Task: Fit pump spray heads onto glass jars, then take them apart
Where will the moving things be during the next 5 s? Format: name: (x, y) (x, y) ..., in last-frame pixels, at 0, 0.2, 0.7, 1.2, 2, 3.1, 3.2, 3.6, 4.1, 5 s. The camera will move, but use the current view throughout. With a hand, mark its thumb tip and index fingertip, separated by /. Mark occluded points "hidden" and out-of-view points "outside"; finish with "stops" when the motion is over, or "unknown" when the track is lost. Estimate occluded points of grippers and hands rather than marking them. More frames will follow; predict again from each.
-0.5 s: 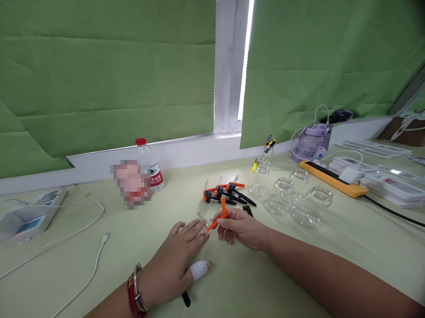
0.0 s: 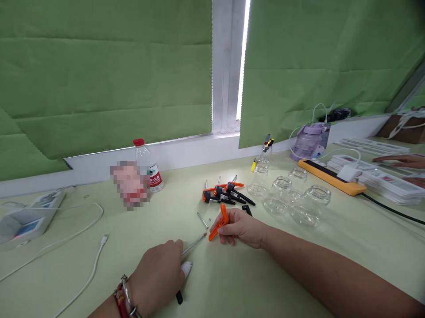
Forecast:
black pump head with metal spout: (177, 269) (180, 251) (180, 234) (181, 236) (190, 240) (195, 253) (195, 252) (195, 253) (194, 253) (192, 248)
orange pump lever: (221, 222) (222, 221) (221, 216) (218, 220) (212, 229) (216, 246) (215, 246) (212, 245) (212, 246) (209, 240)
left hand: (183, 262)/(179, 266) (187, 248)/(183, 251) (190, 236)/(185, 231) (183, 241)/(184, 234) (202, 246)/(200, 233) (208, 274)/(206, 247) (208, 273)/(206, 247) (208, 272)/(206, 245) (208, 273)/(206, 247) (204, 265)/(203, 241)
right hand: (218, 233)/(216, 229) (220, 233)/(218, 229) (221, 228)/(214, 221) (219, 232)/(209, 225) (223, 242)/(217, 243) (232, 254)/(211, 258) (231, 253)/(212, 258) (227, 254)/(228, 264) (228, 256)/(236, 272) (226, 247)/(228, 260)

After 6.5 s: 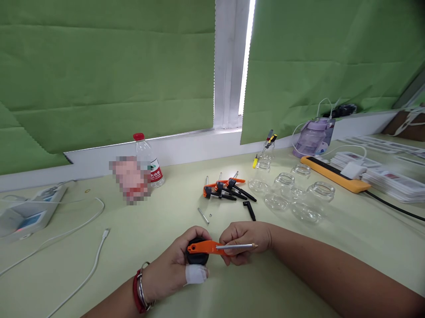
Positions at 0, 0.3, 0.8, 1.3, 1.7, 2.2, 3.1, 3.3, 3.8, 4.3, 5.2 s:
black pump head with metal spout: (197, 252) (198, 253) (200, 258) (191, 243) (182, 228) (180, 226) (193, 235) (195, 238) (199, 243) stops
orange pump lever: (208, 247) (207, 250) (207, 252) (200, 231) (189, 217) (187, 215) (200, 223) (195, 229) (200, 234) (197, 236) (193, 239)
thin metal piston rod: (203, 216) (203, 216) (203, 216) (203, 216) hidden hidden hidden (207, 238) (195, 223) (194, 229) hidden
left hand: (209, 274)/(209, 245) (211, 279)/(210, 244) (192, 238)/(211, 235) (182, 223)/(198, 220) (175, 214)/(188, 212) (176, 213)/(186, 213) (186, 218)/(201, 221) (188, 222)/(203, 221) (191, 227)/(206, 236) (194, 226)/(205, 239) (191, 226)/(203, 238)
right hand: (225, 253)/(228, 264) (225, 253)/(228, 266) (223, 254)/(225, 266) (218, 230)/(213, 233) (220, 235)/(206, 231) (222, 240)/(202, 230) (210, 267)/(200, 272) (209, 232)/(199, 235) (195, 215)/(193, 212) (195, 225)/(193, 226) (197, 234)/(195, 242)

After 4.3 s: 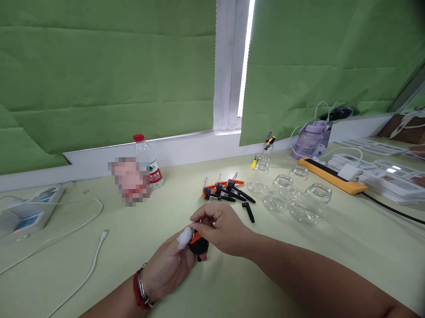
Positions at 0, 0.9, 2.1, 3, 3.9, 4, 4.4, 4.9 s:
black pump head with metal spout: (199, 245) (197, 247) (193, 230) (188, 225) (182, 228) (182, 228) (183, 227) (183, 221)
orange pump lever: (196, 238) (193, 240) (196, 218) (189, 215) stops
thin metal piston rod: (193, 231) hidden (201, 244) (199, 237) hidden hidden hidden (190, 233)
black pump intake tube: (249, 211) (249, 211) (249, 211) (216, 233) (208, 234) (208, 234) (206, 237) (204, 245)
left hand: (193, 227)/(204, 240) (191, 227)/(203, 240) (200, 230)/(202, 229) (194, 224)/(196, 223) (196, 234)/(191, 221) (197, 234)/(191, 222) (195, 233)/(188, 216) (196, 243)/(183, 209)
right hand: (194, 226)/(193, 227) (196, 235)/(194, 244) (232, 196)/(239, 200) (214, 236)/(216, 234) (208, 237)/(202, 237) (207, 237)/(201, 237) (207, 240)/(195, 236) (198, 245)/(196, 236)

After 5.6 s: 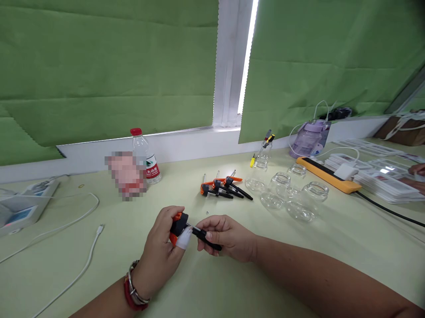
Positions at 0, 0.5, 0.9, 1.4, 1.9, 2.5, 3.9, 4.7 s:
black pump head with metal spout: (179, 224) (180, 238) (181, 237) (183, 240) (186, 238) (191, 223) (190, 233) (191, 233)
orange pump lever: (175, 229) (180, 269) (185, 271) (185, 276) (188, 271) (188, 214) hidden (191, 221)
thin metal piston rod: (191, 227) (193, 235) (194, 234) (195, 235) (195, 234) (197, 226) hidden hidden
black pump intake tube: (207, 240) (210, 244) (205, 237) (202, 240) (202, 239) (203, 234) (209, 266) (208, 268)
left hand: (187, 227)/(187, 209) (188, 239)/(191, 238) (190, 239)/(190, 240) (187, 246)/(191, 243) (198, 251)/(193, 216) (210, 255)/(190, 210) (214, 268)/(202, 216) (216, 273)/(207, 216)
right hand: (207, 235)/(195, 231) (208, 236)/(200, 236) (208, 239)/(202, 237) (202, 240)/(200, 241) (201, 236)/(202, 241) (200, 229)/(199, 226) (193, 244)/(196, 216) (192, 253)/(194, 218)

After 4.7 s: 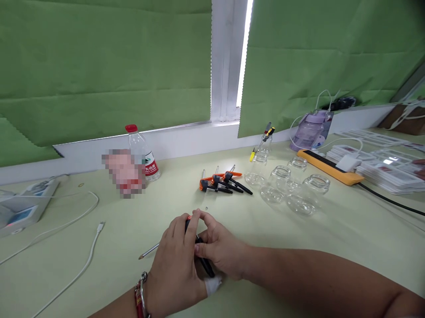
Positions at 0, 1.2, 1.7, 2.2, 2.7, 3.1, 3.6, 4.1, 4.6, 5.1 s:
black pump head with metal spout: (189, 229) (187, 252) (187, 253) (187, 255) (187, 257) stops
orange pump lever: (189, 217) (165, 270) (165, 270) (165, 273) stops
small metal nut: (207, 208) hidden (196, 228) (194, 238) hidden hidden hidden hidden hidden hidden
left hand: (214, 268)/(204, 212) (188, 230)/(199, 225) (190, 232)/(201, 230) (193, 236)/(202, 237) (194, 239)/(200, 240) stops
right hand: (189, 249)/(192, 214) (216, 219)/(213, 221) (200, 229)/(197, 229) (196, 240)/(193, 240) (194, 251)/(193, 249) (192, 256)/(196, 248) (191, 258)/(196, 246) stops

